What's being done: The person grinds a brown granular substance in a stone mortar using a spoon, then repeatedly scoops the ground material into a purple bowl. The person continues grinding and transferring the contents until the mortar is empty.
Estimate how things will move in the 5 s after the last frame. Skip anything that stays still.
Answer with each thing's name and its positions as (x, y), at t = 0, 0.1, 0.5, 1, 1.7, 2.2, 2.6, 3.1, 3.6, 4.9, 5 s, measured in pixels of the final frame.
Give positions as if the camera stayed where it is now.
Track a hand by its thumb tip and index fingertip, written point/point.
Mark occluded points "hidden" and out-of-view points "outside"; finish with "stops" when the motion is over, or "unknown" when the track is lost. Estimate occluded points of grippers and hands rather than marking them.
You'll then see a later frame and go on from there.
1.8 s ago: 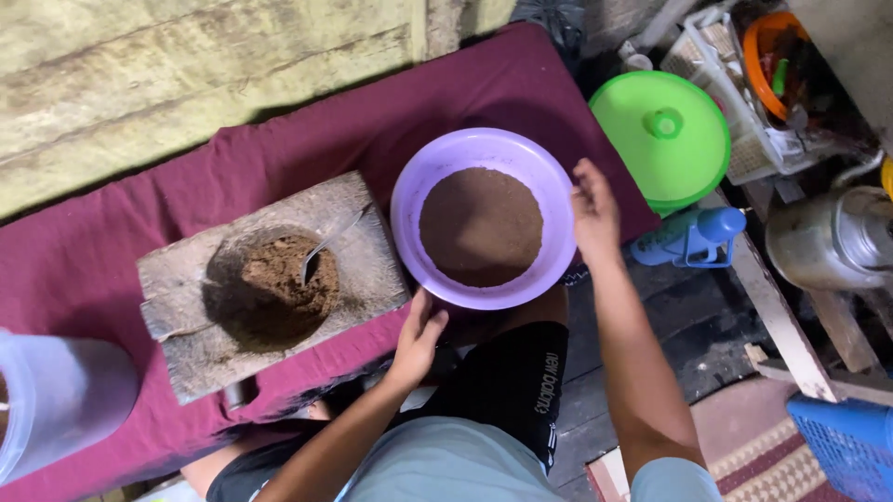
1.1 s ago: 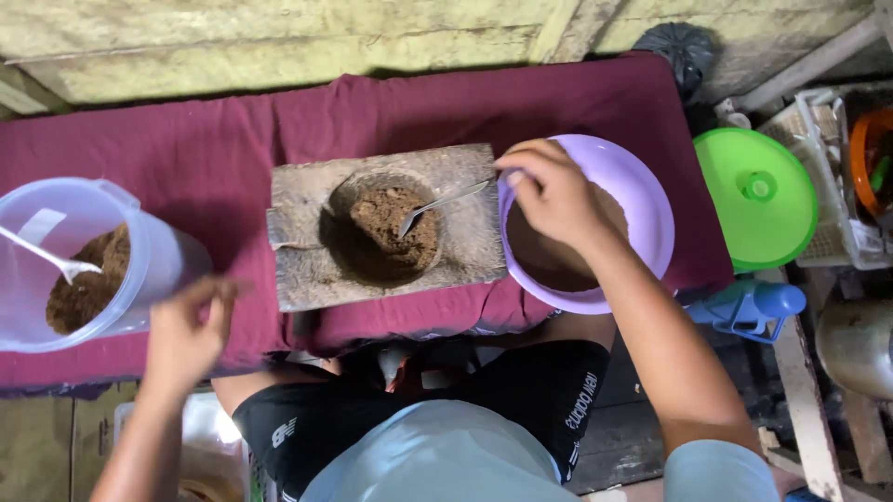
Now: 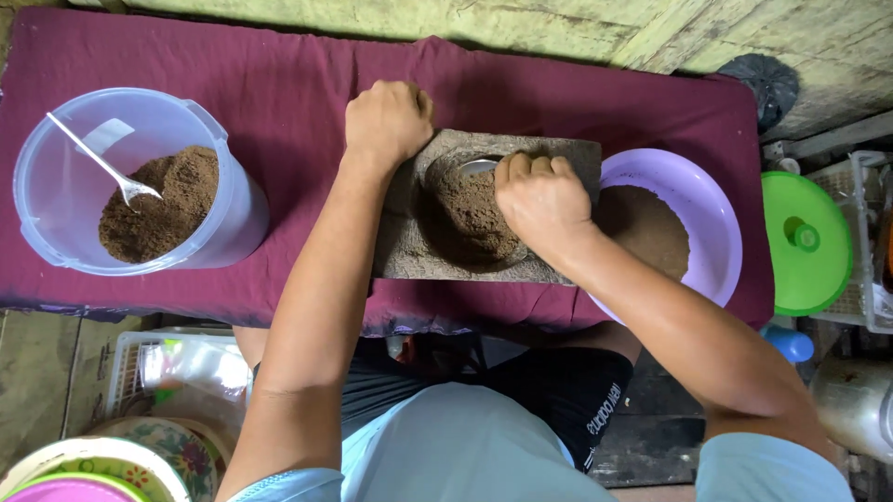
purple plastic bowl: (656, 234) (656, 234) (656, 234) (656, 234) (656, 234) (656, 234) (656, 234) (656, 234) (656, 234) (638, 243) (640, 245)
metal spoon: (488, 163) (478, 163) (484, 193) (485, 189) (491, 185) (509, 205) (527, 190) (526, 181) (599, 182) (655, 266) (645, 271)
left hand: (423, 94)/(413, 117) (424, 92)/(406, 113) (420, 94)/(407, 117) (424, 94)/(407, 114) (423, 94)/(406, 112) (420, 91)/(406, 102) (425, 95)/(445, 87) (434, 178)/(480, 144) (507, 167)/(566, 142) (599, 178)/(596, 169) (610, 172)/(600, 168)
right hand: (517, 174)/(520, 168) (511, 168)/(500, 154) (507, 211)/(501, 201) (512, 193)/(505, 179) (516, 201)/(521, 207) (536, 207)/(511, 197) (553, 182)/(548, 203) (551, 177)/(560, 183) (637, 185)/(643, 186) (699, 297)/(678, 268) (686, 284)/(663, 271)

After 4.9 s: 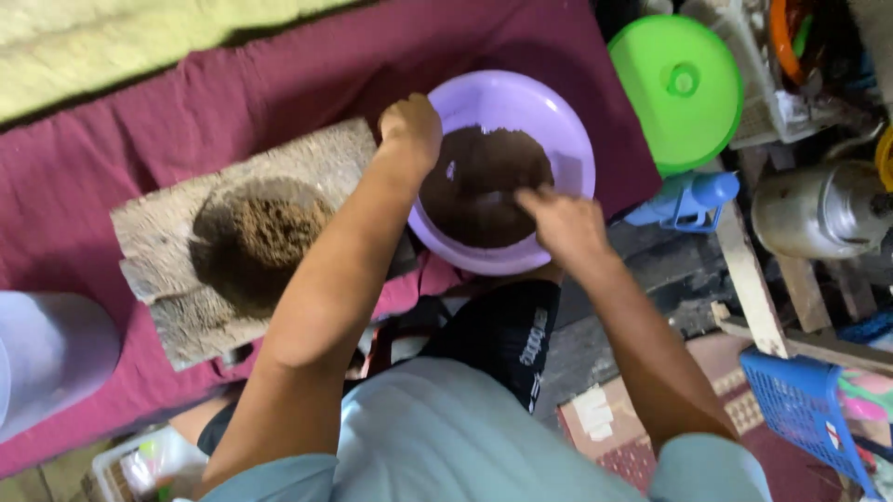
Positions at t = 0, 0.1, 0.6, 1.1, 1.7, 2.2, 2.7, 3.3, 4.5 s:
purple plastic bowl: (500, 173) (500, 176) (501, 179) (499, 177) (500, 176) (501, 176) (500, 176) (499, 176) (480, 183)
metal spoon: (509, 197) (502, 206) (528, 212) (484, 149) (510, 175) (540, 210) (489, 192) (507, 166) (252, 252)
left hand: (421, 130)/(419, 120) (427, 121)/(419, 119) (425, 131)/(414, 103) (421, 132)/(410, 99) (418, 137)/(411, 101) (418, 135)/(411, 100) (417, 134)/(410, 100) (416, 136)/(410, 102) (164, 306)/(163, 250)
right hand: (548, 216)/(521, 195) (530, 210)/(509, 204) (541, 233)/(535, 243) (506, 169)/(492, 161) (535, 191)/(515, 184) (561, 231)/(559, 231) (514, 208)/(499, 207) (549, 191)/(522, 166) (266, 226)/(261, 234)

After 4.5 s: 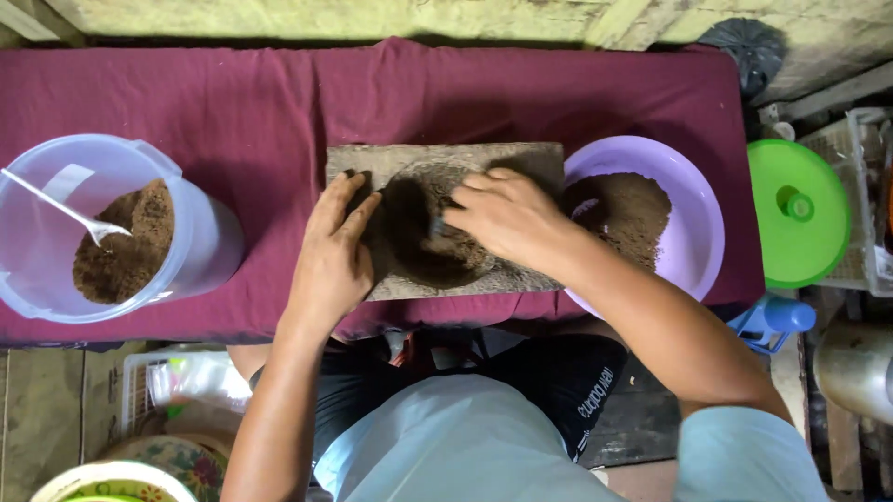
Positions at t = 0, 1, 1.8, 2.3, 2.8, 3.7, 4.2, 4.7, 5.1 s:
purple plastic bowl: (639, 226) (639, 226) (639, 226) (657, 238) (638, 233) stops
metal spoon: (441, 223) (473, 217) (541, 201) (680, 223) (621, 236) (672, 242) (680, 221) (690, 170) (496, 234)
left hand: (357, 243)/(380, 195) (357, 250)/(375, 199) (431, 194)/(493, 172) (631, 200)/(630, 180) (569, 176)/(562, 186) (568, 180)/(566, 193) (564, 177)/(563, 198) (564, 210)/(580, 182) (378, 242)/(382, 206)
right hand: (464, 205)/(453, 211) (489, 204)/(482, 212) (552, 173)/(548, 197) (718, 237)/(686, 226) (647, 261)/(623, 245) (688, 266)/(677, 266) (695, 257)/(682, 228) (716, 197)/(703, 188) (520, 226)/(504, 224)

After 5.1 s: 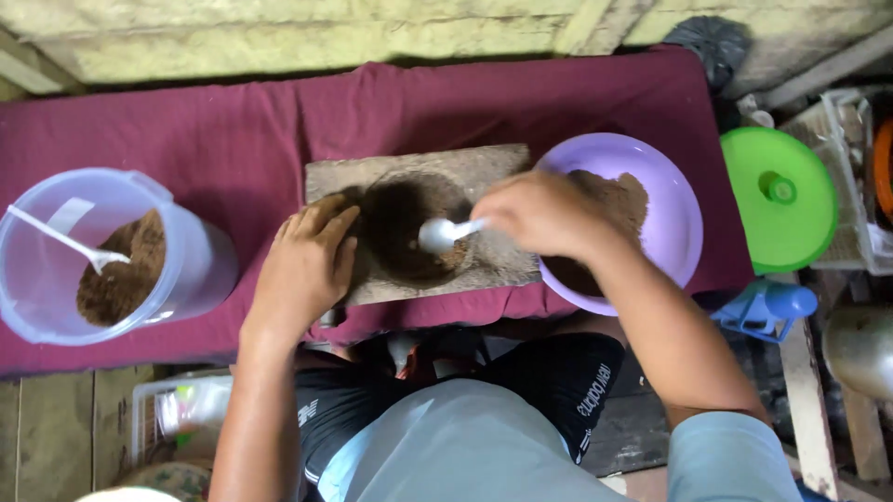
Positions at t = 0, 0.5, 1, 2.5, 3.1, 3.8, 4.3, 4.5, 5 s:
metal spoon: (462, 229) (424, 186) (447, 216) (661, 192) (647, 202) (635, 231) (658, 189) (606, 199) (595, 231)
left hand: (352, 245)/(354, 212) (339, 247)/(359, 214) (339, 249)/(356, 215) (549, 145)/(598, 153) (556, 186)/(549, 164) (549, 192)/(543, 166) (550, 190)/(543, 173) (550, 190)/(544, 171) (553, 189)/(548, 165)
right hand: (483, 219)/(469, 219) (451, 196)/(443, 190) (468, 207)/(462, 218) (724, 180)/(671, 185) (657, 237)/(643, 228) (664, 256)/(640, 240) (669, 225)/(660, 198) (630, 224)/(606, 203) (623, 256)/(599, 235)

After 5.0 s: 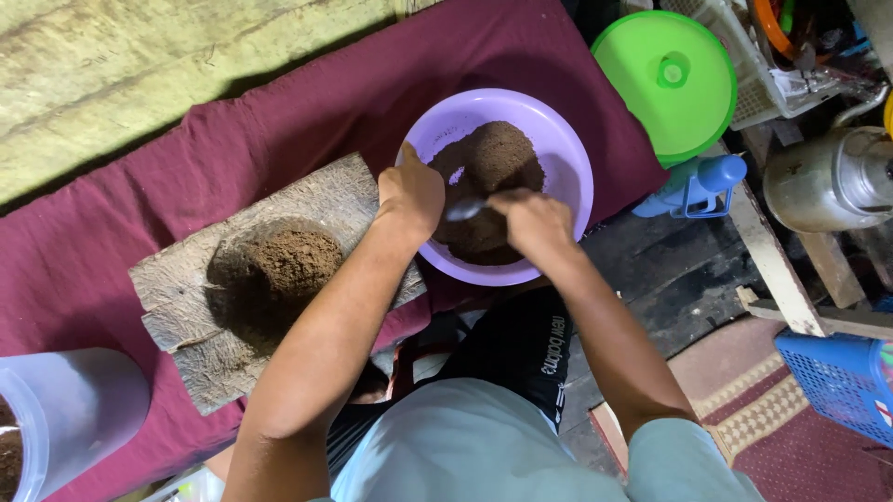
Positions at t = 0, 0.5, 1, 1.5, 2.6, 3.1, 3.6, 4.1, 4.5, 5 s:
metal spoon: (481, 206) (534, 138) (345, 203) (321, 316) (286, 265) (226, 287) (258, 268) (465, 181) (500, 210) (542, 147)
left hand: (419, 182)/(410, 156) (421, 187)/(412, 178) (209, 331)/(224, 311) (197, 338)/(197, 315) (168, 343)/(161, 310) (160, 320)/(202, 265) (168, 304)/(217, 241) (346, 174)/(404, 145) (439, 161)/(441, 151) (417, 159)/(418, 164)
right hand: (517, 222)/(487, 208) (568, 159)/(550, 144) (383, 193)/(369, 188) (345, 285)/(337, 298) (295, 244)/(304, 253) (232, 257)/(256, 273) (262, 233)/(290, 251) (503, 153)/(473, 168) (543, 233)/(515, 214) (561, 172)/(551, 167)

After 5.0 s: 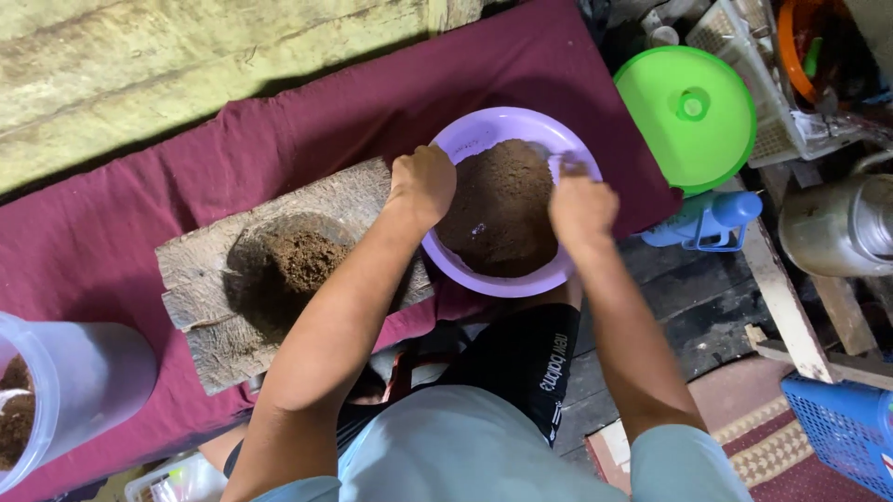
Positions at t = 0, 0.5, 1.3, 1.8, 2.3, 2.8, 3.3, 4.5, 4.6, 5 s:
purple plastic bowl: (511, 202) (511, 202) (512, 201) (512, 199) (510, 198) (511, 198) (509, 199) (460, 217) stops
metal spoon: (555, 166) (521, 242) (518, 239) (522, 227) (537, 209) (544, 205) (531, 189) (296, 248) (312, 249) (315, 258)
left hand: (433, 167)/(434, 172) (437, 169)/(433, 168) (435, 166)/(435, 169) (435, 164)/(434, 167) (435, 165)/(432, 168) (436, 169)/(433, 170) (430, 171)/(427, 171) (200, 319)/(182, 271) (201, 321)/(183, 270) (205, 325)/(189, 272)
right hand: (571, 191)/(563, 186) (557, 252)/(526, 245) (551, 247)/(534, 247) (550, 233)/(537, 235) (568, 207)/(552, 207) (572, 218)/(555, 214) (563, 203)/(549, 200) (327, 248)/(326, 247) (343, 254)/(350, 259) (336, 248)/(336, 256)

